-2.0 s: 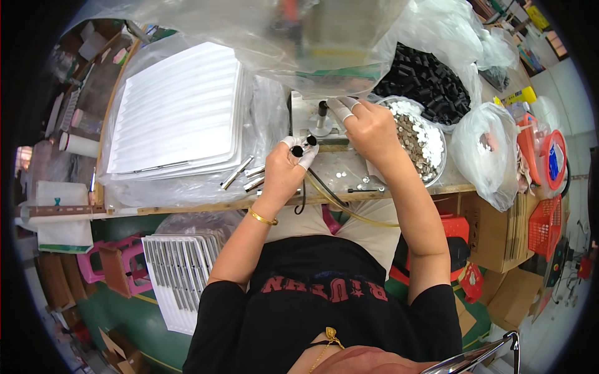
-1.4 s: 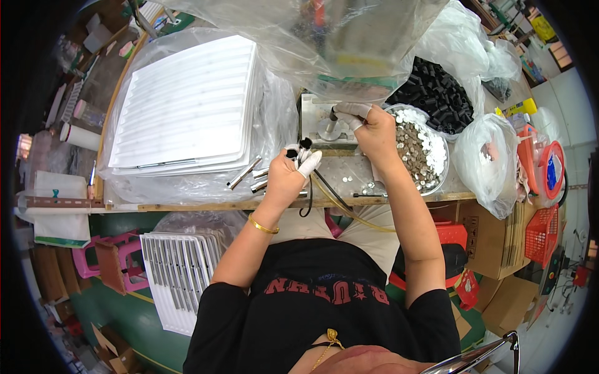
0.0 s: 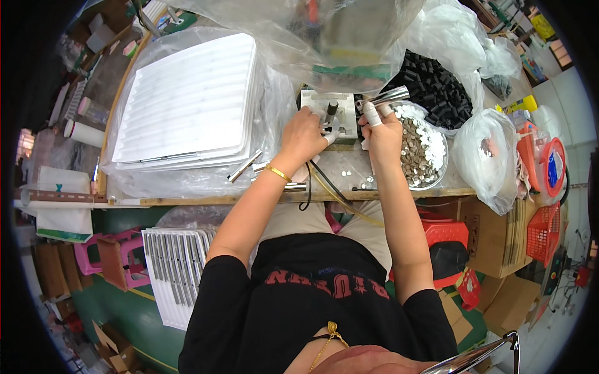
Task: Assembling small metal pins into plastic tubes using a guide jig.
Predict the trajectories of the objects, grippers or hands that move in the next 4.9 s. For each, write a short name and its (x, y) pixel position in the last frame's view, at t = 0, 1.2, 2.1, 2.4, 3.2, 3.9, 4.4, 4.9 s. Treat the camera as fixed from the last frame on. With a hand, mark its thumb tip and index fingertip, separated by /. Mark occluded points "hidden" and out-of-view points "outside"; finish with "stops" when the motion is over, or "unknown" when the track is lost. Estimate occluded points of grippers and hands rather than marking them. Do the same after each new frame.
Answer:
chrome tube: (386, 97) (330, 105) (328, 101) (321, 128) hidden hidden hidden hidden
chrome tube: hidden (324, 125) (319, 111) (310, 143) (281, 152) (297, 172) (305, 170) (315, 166)
black plastic insert: hidden hidden hidden hidden (367, 100) (340, 103) stops
left hand: (336, 132)/(317, 127) (333, 130)/(319, 122) (338, 110)/(327, 100) (331, 123)/(323, 109) (297, 151)/(288, 133) (301, 158)/(312, 158) (306, 157)/(317, 159) (313, 160)/(320, 159)
right hand: (366, 103)/(363, 102) (340, 118)/(344, 104) (363, 91)/(358, 86) (348, 82)/(342, 78) (352, 102)/(354, 90) (395, 112)/(395, 104) (408, 118)/(409, 115) (401, 131)/(399, 125)

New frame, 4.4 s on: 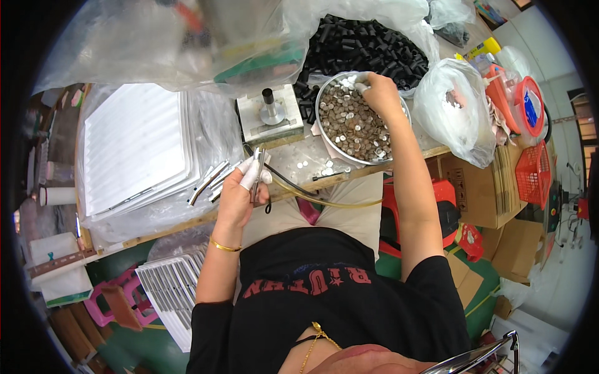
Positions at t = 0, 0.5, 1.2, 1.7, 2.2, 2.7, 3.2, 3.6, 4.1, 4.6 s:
chrome tube: (256, 175) (266, 167) (264, 163) (263, 155) (322, 92) (307, 78) (300, 85) (285, 98) (281, 93) hidden
left hand: (253, 162)/(266, 159) (262, 162)/(271, 158) (268, 166)/(267, 160) (251, 149)/(261, 151) (269, 119)/(262, 115) (285, 120)/(268, 108) (286, 125)/(270, 112) (286, 129)/(271, 114) (281, 111)/(259, 105) (274, 91)/(266, 81)
right hand: (357, 88)/(358, 84) (351, 103)/(349, 98) (274, 89)/(271, 79) (286, 97)/(285, 82) (314, 112)/(312, 99) (291, 86)/(294, 76) (288, 98)/(290, 83) (284, 115)/(283, 101) (291, 113)/(292, 90) (270, 114)/(275, 94)

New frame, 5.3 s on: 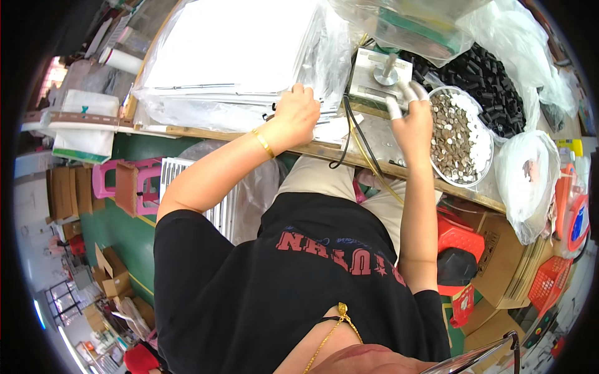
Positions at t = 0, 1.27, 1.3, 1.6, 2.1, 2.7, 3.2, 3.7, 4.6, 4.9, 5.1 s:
bunch of chrome tubes: (277, 110) (142, 245) (148, 251) (172, 244) (173, 221) (177, 225) stops
chrome tube: (327, 144) (327, 144) (327, 144) (327, 144) (327, 144) (327, 144) (327, 144) (327, 144) (327, 144) (341, 134) (361, 133)
left hand: (304, 119)/(306, 112) (153, 233)/(142, 225) (157, 246)/(148, 238) (178, 248)/(173, 243) (177, 220)/(174, 214) (164, 209)/(160, 212) (160, 187)/(154, 184) (175, 203)/(170, 199) (298, 121)/(306, 112) (328, 138)/(331, 131) (346, 134)/(352, 127)
right hand: (387, 101)/(397, 85) (353, 121)/(351, 113) (354, 120)/(352, 112) (355, 118)/(353, 110) (362, 120)/(360, 112) (365, 121)/(365, 112) (358, 122)/(356, 109) (366, 124)/(364, 113) (361, 121)/(358, 110) (359, 120)/(357, 108) (376, 120)/(371, 104)

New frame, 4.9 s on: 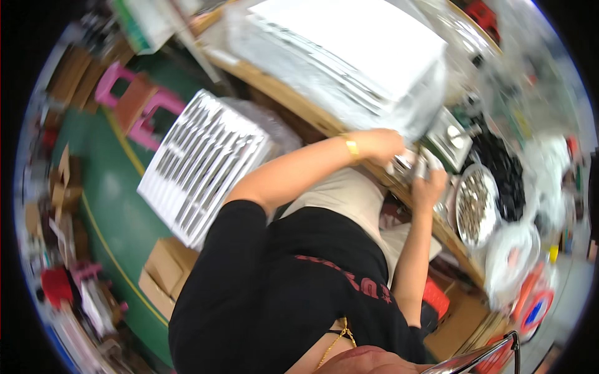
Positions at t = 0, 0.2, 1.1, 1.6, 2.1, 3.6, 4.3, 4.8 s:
chrome tube: (401, 165) (419, 173) (175, 198) hidden hidden hidden hidden hidden
white ribbed plastic tray: (356, 37) (356, 37) (356, 37) (356, 37) (364, 30) hidden (454, 12) (454, 12)
left hand: (389, 162)/(392, 158) (407, 167)/(413, 165) (182, 202)/(173, 195) (209, 118)/(199, 110) (274, 3)/(272, 12) (378, 78)/(405, 60) (375, 73)/(400, 65) (372, 69)/(386, 67)
right hand: (422, 162)/(427, 152) (432, 169)/(435, 155) (429, 159)/(434, 152) (425, 165)/(430, 157) (424, 167)/(429, 158) (410, 168)/(419, 156) (468, 163)/(472, 155) (473, 156)/(479, 150)

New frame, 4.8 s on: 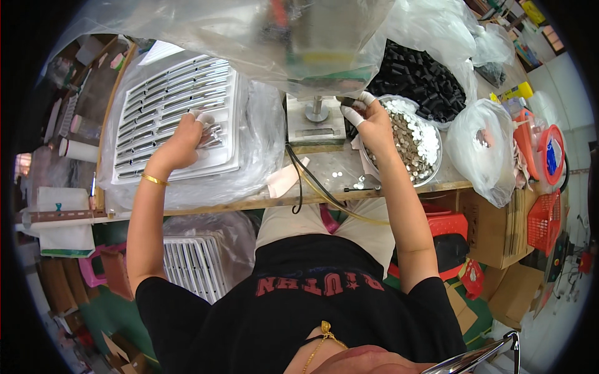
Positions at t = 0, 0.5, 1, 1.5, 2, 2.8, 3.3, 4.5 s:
bunch of chrome tubes: (208, 135) (204, 142) (201, 143) (251, 145) (305, 136) (322, 129) (286, 147) (295, 132)
black plastic insert: (352, 102) (320, 99) (320, 99) (320, 99) (320, 99) (320, 99) (318, 106) (321, 106)
left hand: (197, 142)/(205, 126) (195, 149)/(197, 138) (186, 147)/(192, 137) (273, 157)/(266, 141) (313, 144)/(304, 113) (326, 145)/(317, 116) (305, 161)/(289, 136) (316, 141)/(311, 132)
right hand: (340, 109)/(343, 94) (322, 110)/(324, 87) (395, 136)/(396, 130) (399, 110)/(399, 107) (399, 110)/(397, 105) (368, 116)/(367, 109) (326, 111)/(323, 102) (330, 147)/(333, 132)

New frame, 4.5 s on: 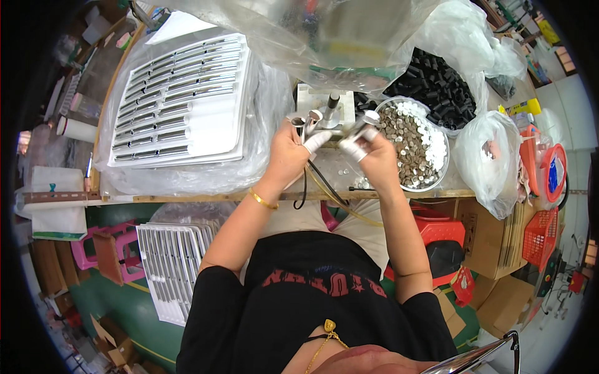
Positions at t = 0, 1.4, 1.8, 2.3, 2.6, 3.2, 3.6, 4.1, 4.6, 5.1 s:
bunch of chrome tubes: (304, 124) (307, 127) (297, 118) (310, 114) (320, 134) (263, 156) (277, 146) (290, 158) (297, 160) (304, 147)
chrome tube: (363, 126) (328, 96) (327, 97) (328, 101) (341, 115) hidden hidden hidden hidden hidden
black plastic insert: hidden hidden (358, 100) (374, 89) (364, 99) (326, 99) stops
left hand: (325, 136)/(320, 126) (309, 127)/(307, 117) (311, 112)/(303, 104) (334, 110)/(328, 101) (343, 116)/(336, 101) (261, 164)/(260, 157) (297, 148)/(296, 139) (301, 151)/(298, 133) (304, 154)/(303, 139) (312, 143)/(311, 134)
right hand: (339, 144)/(343, 128) (325, 107)/(331, 92) (344, 101)/(348, 89) (364, 95)/(369, 86) (355, 101)/(357, 88) (358, 114)/(360, 97) (423, 138)/(422, 133) (418, 148)/(419, 144) (417, 137)/(418, 132) (408, 139)/(409, 133)

